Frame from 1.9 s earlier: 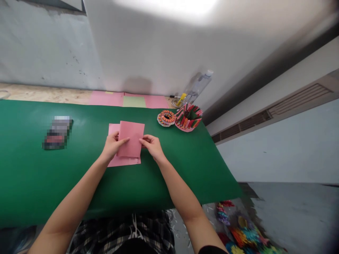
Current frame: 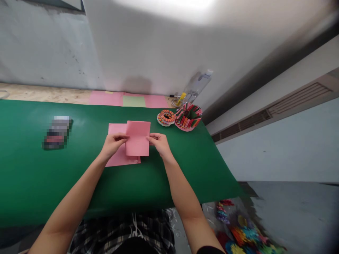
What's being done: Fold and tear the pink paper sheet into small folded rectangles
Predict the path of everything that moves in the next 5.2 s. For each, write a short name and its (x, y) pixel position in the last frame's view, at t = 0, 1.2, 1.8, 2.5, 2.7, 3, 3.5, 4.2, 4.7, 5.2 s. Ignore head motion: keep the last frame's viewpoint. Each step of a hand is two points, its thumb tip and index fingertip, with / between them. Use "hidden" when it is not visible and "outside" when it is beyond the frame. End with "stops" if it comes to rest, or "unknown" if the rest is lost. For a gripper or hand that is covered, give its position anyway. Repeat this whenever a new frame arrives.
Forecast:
pink paper sheet: (138, 138) (138, 140) (139, 140) (137, 137) (147, 137) (151, 140) (164, 141) stops
clear plastic ruler: (134, 159) (134, 159) (134, 159) (134, 159) (134, 159) (134, 159) (139, 141) (146, 141) stops
left hand: (128, 139)/(129, 137) (129, 143)/(131, 140) (131, 150)/(133, 136) (129, 161)/(129, 127) (128, 152)/(129, 126) (126, 147)/(126, 131) (127, 154)/(128, 133) (127, 159)/(126, 132) (127, 158)/(127, 133) (125, 141)/(125, 131)
right hand: (146, 137)/(146, 136) (147, 138)/(147, 136) (148, 137)/(148, 135) (150, 135)/(150, 134) (157, 134)/(156, 133) (159, 136)/(160, 128) (135, 153)/(133, 142) (144, 154)/(147, 135) (146, 160)/(148, 137) (144, 160)/(146, 139)

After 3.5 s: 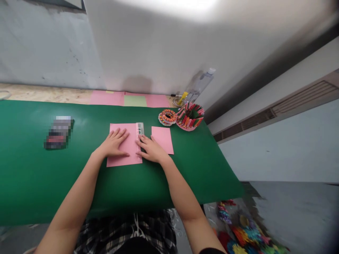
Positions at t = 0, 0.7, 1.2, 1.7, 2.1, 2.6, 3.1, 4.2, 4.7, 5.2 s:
pink paper sheet: (124, 145) (125, 149) (124, 148) (125, 142) (128, 141) (134, 141) stops
clear plastic ruler: (140, 140) (148, 141) stops
left hand: (128, 154)/(129, 132) (128, 159)/(127, 131) (129, 158)/(128, 133) (127, 140)/(127, 131) (132, 138)/(128, 134) (134, 140)/(131, 135) stops
right hand: (136, 153)/(134, 141) (146, 153)/(148, 134) (147, 160)/(149, 137) (145, 160)/(147, 138) (142, 139)/(141, 132) (139, 142)/(140, 141) stops

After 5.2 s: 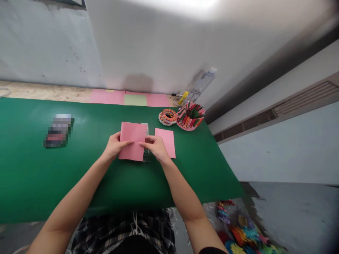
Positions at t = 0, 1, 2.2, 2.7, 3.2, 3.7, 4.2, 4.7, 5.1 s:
pink paper sheet: (132, 141) (132, 142) (141, 140) (142, 140) (142, 143) (143, 141) stops
left hand: (134, 141)/(131, 134) (134, 141)/(130, 134) (130, 138)/(125, 136) (132, 140)/(132, 135) (131, 146)/(131, 123) (134, 145)/(134, 138) (135, 154)/(138, 136) (134, 158)/(139, 133) (134, 149)/(137, 132)
right hand: (139, 144)/(139, 139) (139, 143)/(139, 141) (147, 140)/(148, 139) (148, 140)/(149, 139) (150, 141)/(151, 141) (151, 140)/(152, 138) stops

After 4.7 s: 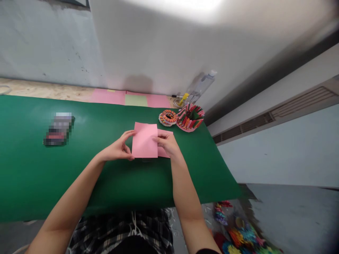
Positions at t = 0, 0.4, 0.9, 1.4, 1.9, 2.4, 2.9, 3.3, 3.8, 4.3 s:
pink paper sheet: (145, 140) (145, 140) (141, 142) (139, 141) (152, 127) (176, 129) (140, 150) (139, 147) (143, 141) (135, 139)
clear plastic ruler: (146, 141) (146, 141) (146, 141) (146, 141) (146, 141) (145, 141) (128, 128) (132, 134) (139, 141) (133, 139)
left hand: (134, 158)/(139, 133) (134, 148)/(137, 132) (130, 140)/(135, 132) (138, 144)/(140, 135) (135, 156)/(142, 139) (147, 158)/(149, 144) (106, 124)/(125, 123) (134, 149)/(138, 134) (139, 155)/(142, 138) (132, 151)/(133, 136)
right hand: (153, 139)/(152, 136) (153, 139)/(153, 138) (151, 146)/(149, 143) (140, 146)/(141, 144) (167, 129)/(169, 133) (181, 129)/(189, 125) (142, 147)/(146, 142) (144, 140)/(143, 132) (152, 137)/(151, 129) (149, 136)/(148, 127)

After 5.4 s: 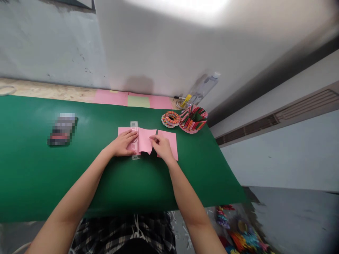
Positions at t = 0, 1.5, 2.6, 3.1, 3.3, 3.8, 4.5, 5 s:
pink paper sheet: (169, 144) (169, 144) (164, 131) (157, 134) (154, 134) (141, 150) (145, 141) (148, 141)
pink paper sheet: (138, 140) (126, 134) stops
clear plastic ruler: (135, 140) (135, 141) (134, 139) (132, 137) (130, 136) (123, 127) (138, 140) (141, 141)
left hand: (135, 153)/(137, 135) (137, 160)/(137, 135) (137, 159)/(137, 137) (134, 154)/(136, 135) (133, 150)/(135, 133) (126, 143)/(126, 122) (139, 161)/(141, 139) (142, 158)/(143, 140)
right hand: (152, 140)/(148, 138) (149, 123)/(153, 117) (173, 135)/(167, 133) (171, 137)/(161, 128) (168, 140)/(163, 126) (151, 154)/(148, 144) (154, 141)/(151, 135) (159, 136)/(159, 133)

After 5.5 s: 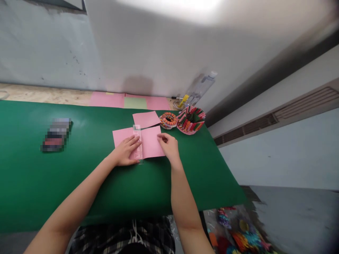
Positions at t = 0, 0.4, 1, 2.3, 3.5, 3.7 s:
pink paper sheet: (146, 144) (144, 146) (144, 146) (143, 135) (132, 145) (133, 146)
clear plastic ruler: (138, 144) (138, 144) (137, 145) (129, 143) stops
left hand: (140, 162)/(141, 142) (139, 162)/(142, 142) (139, 162)/(140, 137) (132, 146)/(126, 126) (132, 142)/(132, 135) (132, 142)/(132, 137)
right hand: (159, 138)/(157, 136) (158, 144)/(153, 143) (155, 150)/(150, 144) (149, 139)/(150, 128) (137, 146)/(137, 143) (136, 146)/(138, 144)

